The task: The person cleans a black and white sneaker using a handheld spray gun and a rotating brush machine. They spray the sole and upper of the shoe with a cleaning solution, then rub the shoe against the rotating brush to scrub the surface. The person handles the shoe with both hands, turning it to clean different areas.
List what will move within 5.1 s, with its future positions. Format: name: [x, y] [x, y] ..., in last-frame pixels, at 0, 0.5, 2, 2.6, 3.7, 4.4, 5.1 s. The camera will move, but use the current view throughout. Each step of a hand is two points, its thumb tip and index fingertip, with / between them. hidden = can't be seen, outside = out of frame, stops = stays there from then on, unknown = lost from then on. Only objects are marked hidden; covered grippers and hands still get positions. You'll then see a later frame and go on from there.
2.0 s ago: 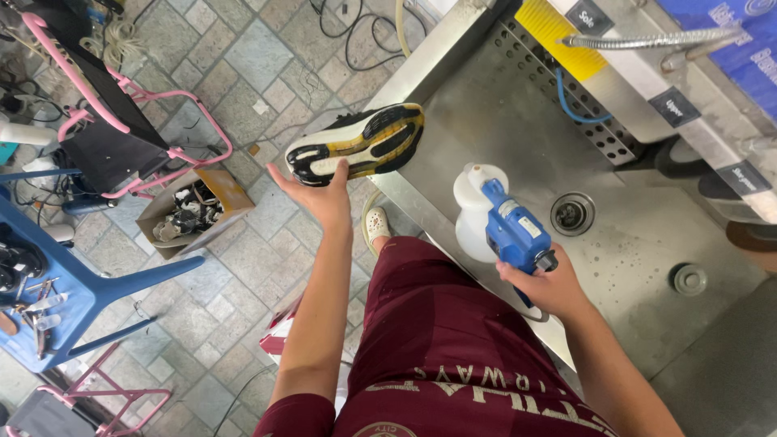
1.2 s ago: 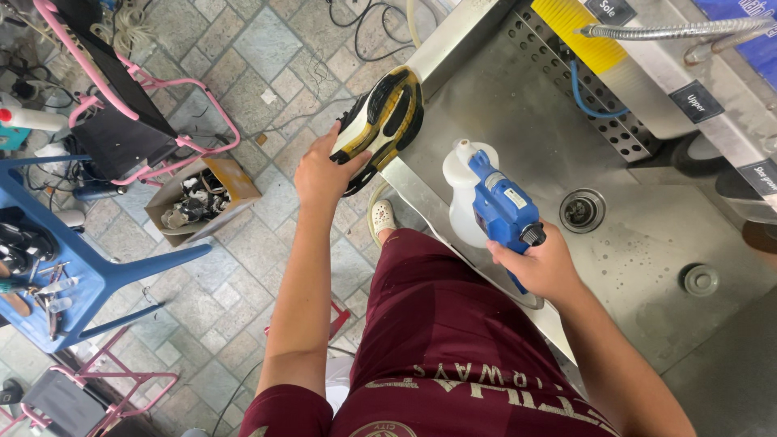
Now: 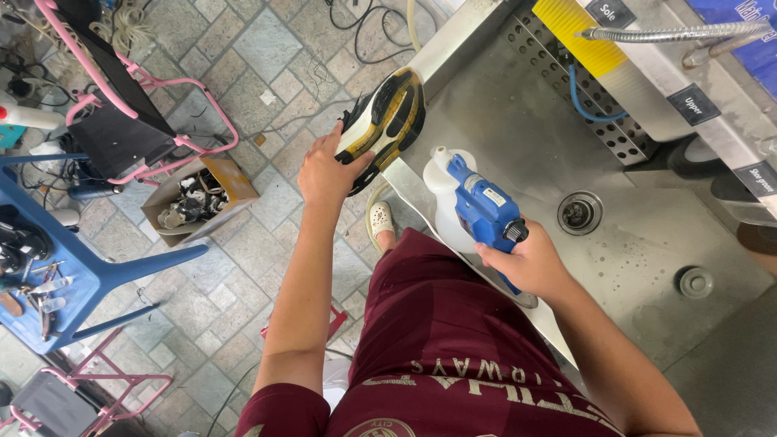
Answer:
blue spray gun with white bottle: [477, 206] [472, 209] [477, 208] [477, 211] [492, 200] [473, 214] [470, 212]

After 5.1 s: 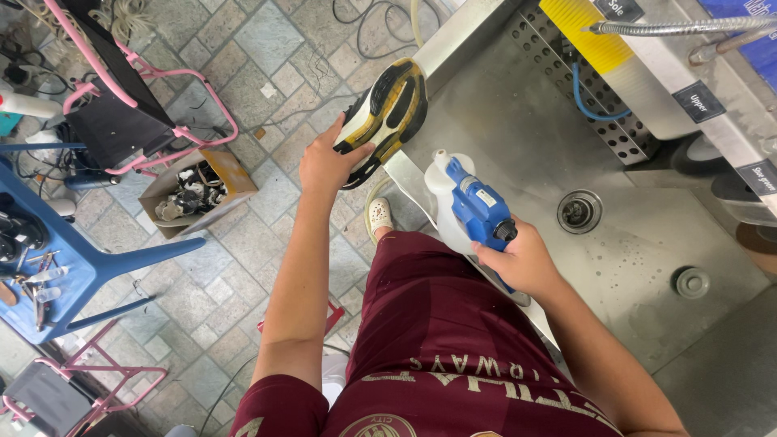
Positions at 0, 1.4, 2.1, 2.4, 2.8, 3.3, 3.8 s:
black and white sneaker: [384, 120] [377, 122] [376, 122] [376, 122] [376, 122] [378, 120] [370, 102]
blue spray gun with white bottle: [472, 206] [459, 224] [458, 220] [454, 224] [462, 219] [461, 230] [460, 231]
left hand: [375, 150]/[342, 114] [357, 129]/[340, 118] [358, 130]/[340, 119] [358, 130]/[340, 118] [359, 130]/[340, 118] [357, 125]/[345, 113] [354, 113]/[336, 96]
right hand: [477, 246]/[480, 229] [470, 263]/[470, 233] [469, 259]/[467, 231] [469, 262]/[464, 232] [472, 259]/[472, 233] [479, 271]/[470, 240] [479, 269]/[470, 234]

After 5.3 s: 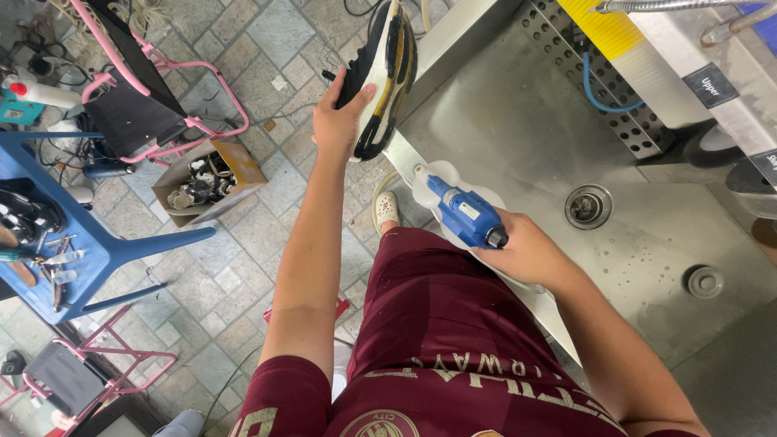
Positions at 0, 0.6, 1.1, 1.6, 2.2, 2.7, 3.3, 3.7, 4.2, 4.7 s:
black and white sneaker: [381, 79] [389, 108] [389, 108] [389, 107] [395, 104] stops
blue spray gun with white bottle: [463, 211] [483, 209] [458, 217] [457, 219] [479, 204] [481, 200] [464, 220] [461, 222] [472, 228] [480, 228]
left hand: [374, 87]/[344, 69] [361, 97]/[385, 110] [360, 96]/[385, 113] [360, 97]/[385, 111] [368, 94]/[387, 101] stops
right hand: [475, 252]/[474, 222] [487, 254]/[491, 239] [471, 261]/[469, 238] [471, 263]/[468, 241] [486, 250]/[489, 227] [485, 246]/[489, 237] [475, 264]/[472, 238] [475, 266]/[472, 241] [484, 270]/[482, 246] [492, 269]/[492, 248]

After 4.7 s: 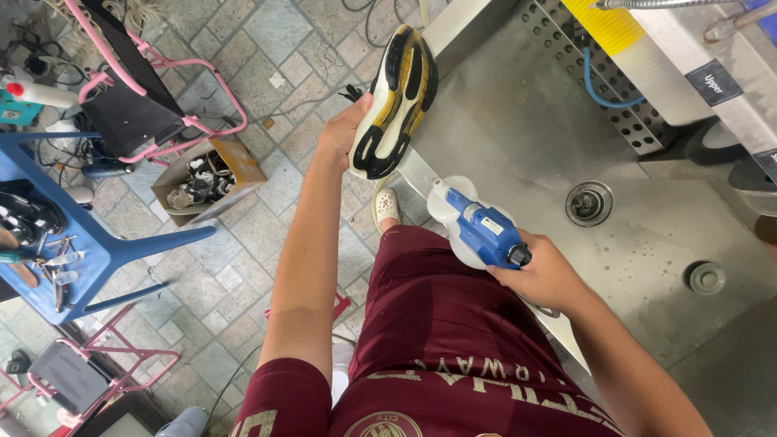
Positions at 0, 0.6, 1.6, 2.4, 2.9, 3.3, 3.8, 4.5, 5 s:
black and white sneaker: [395, 102] [395, 102] [394, 95] [394, 96] [395, 98] [394, 118] stops
blue spray gun with white bottle: [480, 228] [467, 237] [481, 229] [469, 234] [488, 216] [510, 196] [502, 199] [505, 189] [502, 201]
right hand: [492, 270]/[492, 249] [484, 277]/[479, 250] [492, 271]/[491, 246] [485, 275]/[479, 247] [496, 259]/[498, 233] [507, 241]/[512, 230] [499, 243]/[504, 240] [499, 233]/[502, 230] [500, 244]/[505, 247]

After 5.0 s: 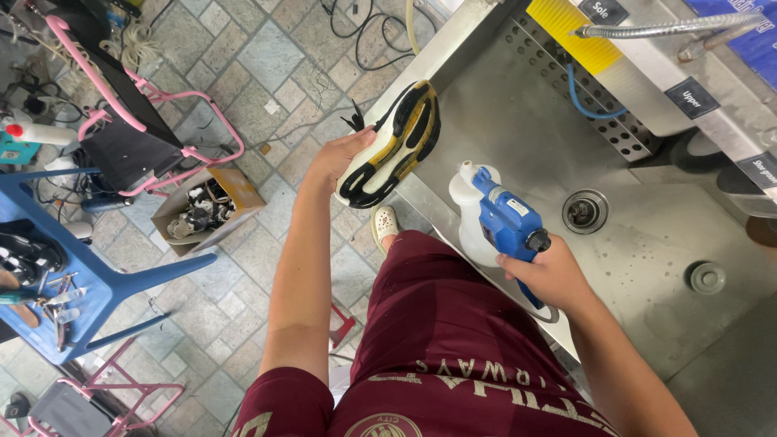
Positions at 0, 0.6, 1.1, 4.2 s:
black and white sneaker: [390, 143] [390, 143] [385, 130] [415, 108]
blue spray gun with white bottle: [500, 218] [504, 215] [516, 213] hidden
left hand: [372, 134]/[373, 132] [371, 134]/[374, 130] [371, 141]/[346, 110] [370, 130]/[354, 141]
right hand: [502, 261]/[507, 263] [503, 256]/[508, 258] [510, 257]/[511, 240] outside

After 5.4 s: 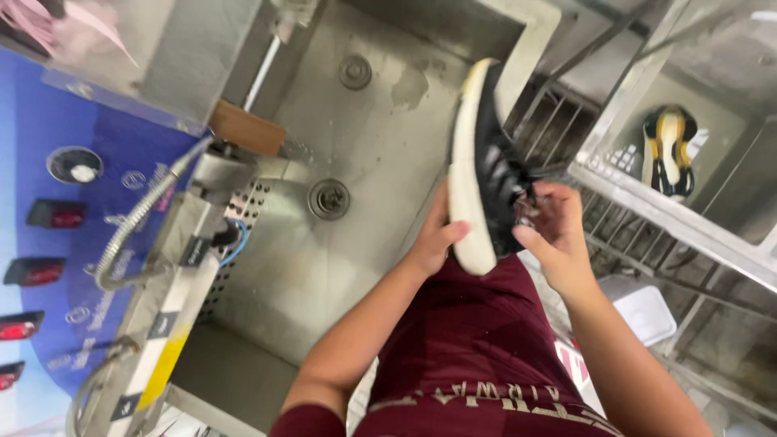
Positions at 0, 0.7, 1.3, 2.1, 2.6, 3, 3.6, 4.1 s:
black and white sneaker: [486, 170] [670, 150] [625, 132] [692, 126] [485, 89] [370, 162] [365, 164] [353, 150]
left hand: [461, 230]/[461, 179] [515, 226]/[509, 208] [492, 249]/[482, 236] [425, 250]/[419, 236] [339, 215]/[343, 203] [314, 138]/[339, 129] [298, 172]/[316, 153] [290, 159]/[308, 143]
right hand: [509, 232]/[538, 188] [676, 158]/[683, 164] [598, 163]/[611, 163] [715, 136]/[693, 123] [512, 153]/[508, 143] [417, 173]/[409, 169] [396, 148]/[384, 159] [356, 132]/[343, 140]

